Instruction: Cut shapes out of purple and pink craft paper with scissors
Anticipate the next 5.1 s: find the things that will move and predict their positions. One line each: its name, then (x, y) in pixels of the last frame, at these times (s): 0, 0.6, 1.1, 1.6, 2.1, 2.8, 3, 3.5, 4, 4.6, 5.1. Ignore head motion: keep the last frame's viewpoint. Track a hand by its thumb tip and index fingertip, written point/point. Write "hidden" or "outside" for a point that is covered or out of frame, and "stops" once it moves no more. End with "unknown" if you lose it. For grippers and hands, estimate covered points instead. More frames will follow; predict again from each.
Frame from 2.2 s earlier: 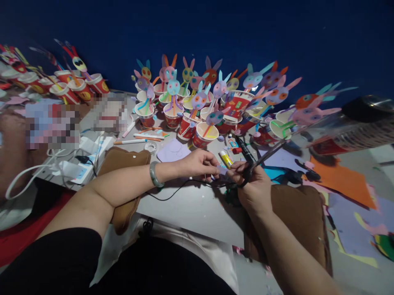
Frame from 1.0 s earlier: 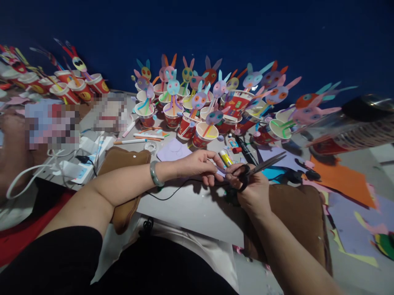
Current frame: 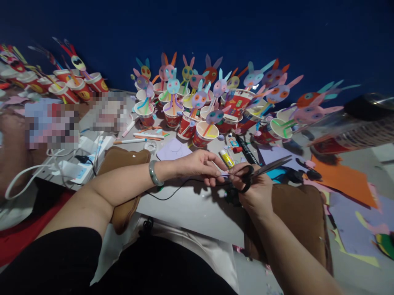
black-handled scissors: (258, 171) (258, 163) (253, 164) (248, 165) (258, 164) (254, 162) (253, 163) (260, 162) (253, 164) (261, 161) (247, 166)
left hand: (227, 177)/(225, 170) (219, 173)/(224, 168) (225, 181)/(222, 177) (221, 178)/(221, 180) (226, 176)/(223, 176) (225, 177)/(222, 177) (225, 178)/(221, 179) (220, 178)/(219, 179) (224, 174)/(221, 174) (214, 173)/(215, 175) (218, 178)/(217, 178)
right hand: (228, 174)/(238, 176) (226, 172)/(235, 174) (225, 174)/(236, 175) (223, 175)/(234, 176) (227, 174)/(234, 175) (223, 174)/(234, 176) (222, 175)/(234, 175) (233, 168)/(245, 173) (224, 173)/(236, 175) (232, 167)/(243, 171) (219, 176)/(231, 178)

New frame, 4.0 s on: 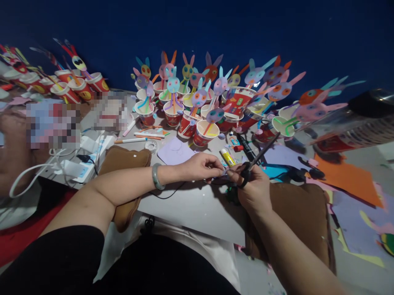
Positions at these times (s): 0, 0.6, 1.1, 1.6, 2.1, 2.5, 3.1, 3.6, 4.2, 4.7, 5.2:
black-handled scissors: (254, 162) (263, 160) (248, 165) (227, 176) (253, 162) (231, 170) (236, 168) (246, 162) (242, 161) (242, 165) (236, 168)
small purple paper piece: (225, 173) (225, 171) (224, 174) (219, 176) (221, 173) (220, 175) (218, 175) (220, 172) (220, 176) (219, 153) (217, 148)
left hand: (225, 172)/(222, 173) (215, 172)/(215, 173) (219, 176)/(217, 177) (213, 180)/(214, 180) (211, 173)/(212, 174) (214, 181)/(213, 179) (211, 178)/(212, 178) (218, 175)/(218, 173) (222, 181)/(218, 179) (217, 157)/(217, 155) (216, 148)/(212, 150)
right hand: (224, 172)/(237, 174) (233, 166)/(244, 170) (220, 175)/(232, 177) (222, 181)/(231, 181) (229, 170)/(241, 173) (217, 178)/(231, 181) (219, 176)/(232, 179) (222, 173)/(232, 173) (219, 175)/(231, 177) (229, 178)/(244, 178) (228, 178)/(240, 180)

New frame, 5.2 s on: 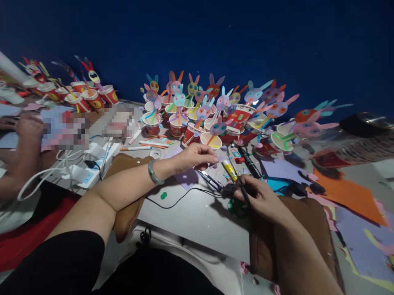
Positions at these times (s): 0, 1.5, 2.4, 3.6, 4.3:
black-handled scissors: (239, 179) (238, 174) (229, 178) (239, 172) (238, 175)
small purple paper piece: (220, 159) (225, 179) (224, 164) (224, 166) (227, 172)
left hand: (220, 159)/(215, 161) (226, 182)/(217, 174) (225, 161)/(220, 163) (225, 168)/(223, 168) (226, 168)/(226, 170)
right hand: (231, 189)/(243, 192) (225, 184)/(233, 188) (218, 189)/(230, 193) (224, 182)/(231, 190) (223, 183)/(232, 188)

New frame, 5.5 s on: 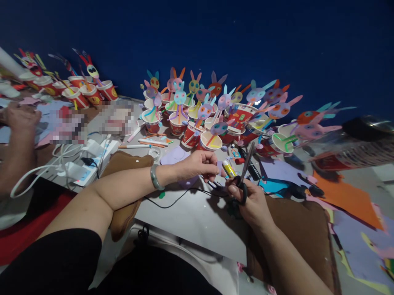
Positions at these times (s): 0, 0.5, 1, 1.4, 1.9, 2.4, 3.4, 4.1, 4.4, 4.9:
black-handled scissors: (244, 173) (247, 173) (241, 174) (244, 177) (226, 187) (225, 187) (225, 187) (227, 185) stops
small purple paper piece: (220, 168) (224, 181) (226, 182) (219, 157) (215, 149) (216, 151) (216, 150) (220, 154) (222, 158) (222, 163)
left hand: (225, 171)/(215, 167) (222, 180)/(220, 177) (229, 184)/(225, 180) (219, 155)/(217, 157) (213, 146)/(213, 150) (214, 148)/(215, 151) (215, 146)/(213, 151) (222, 148)/(215, 154) (222, 156)/(218, 158) (228, 168)/(218, 168)
right hand: (226, 184)/(228, 188) (228, 182)/(228, 182) (223, 185)/(232, 189) (235, 194)/(229, 194) (235, 210)/(220, 212) (234, 210)/(221, 211) (234, 210)/(221, 211) (237, 205)/(223, 209) (239, 206)/(225, 209) (240, 206)/(224, 210)

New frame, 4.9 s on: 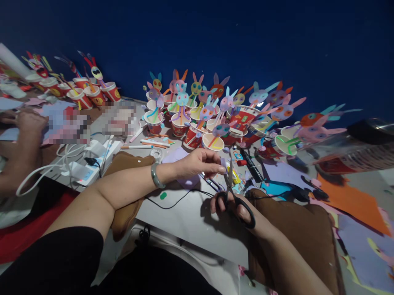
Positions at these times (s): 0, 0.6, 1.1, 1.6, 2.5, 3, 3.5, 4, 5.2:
black-handled scissors: (230, 187) (231, 187) (229, 188) (232, 189) (231, 189) (231, 188) (231, 189) (231, 187) (259, 184)
small purple paper piece: (224, 166) (225, 165) (223, 164) (224, 164) (223, 163) (222, 161) (221, 162) (220, 161) (227, 183)
left hand: (230, 170)/(220, 170) (229, 170)/(222, 170) (230, 170)/(223, 168) (229, 169)/(221, 169) (228, 168)/(217, 165) (226, 167)/(216, 165) (227, 169)/(220, 169) (226, 167)/(217, 166) (237, 192)/(226, 186)
right hand: (242, 209)/(226, 212) (244, 210)/(224, 212) (242, 211)/(225, 213) (248, 213)/(226, 216) (247, 209)/(231, 218) (246, 207)/(233, 218) (244, 208)/(234, 219) (240, 204)/(236, 217) (228, 189)/(233, 193)

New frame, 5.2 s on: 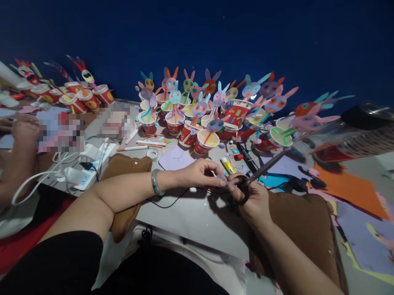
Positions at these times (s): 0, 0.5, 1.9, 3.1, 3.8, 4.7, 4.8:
black-handled scissors: (254, 177) (240, 175) (240, 183) (222, 186) (222, 186) (225, 184) (225, 184)
small purple paper piece: (223, 178) (221, 185) (217, 158) (213, 149) (214, 149) (219, 157) (219, 157)
left hand: (232, 186)/(222, 182) (223, 191)/(216, 189) (218, 158)/(213, 159) (214, 147)/(210, 152) (215, 148)/(211, 152) (219, 156)/(215, 160) (219, 157)/(216, 161)
right hand: (224, 184)/(230, 188) (218, 189)/(225, 190) (246, 215)/(227, 206) (231, 214)/(219, 210) (232, 213)/(218, 211) (235, 209)/(221, 211) (234, 207)/(222, 210)

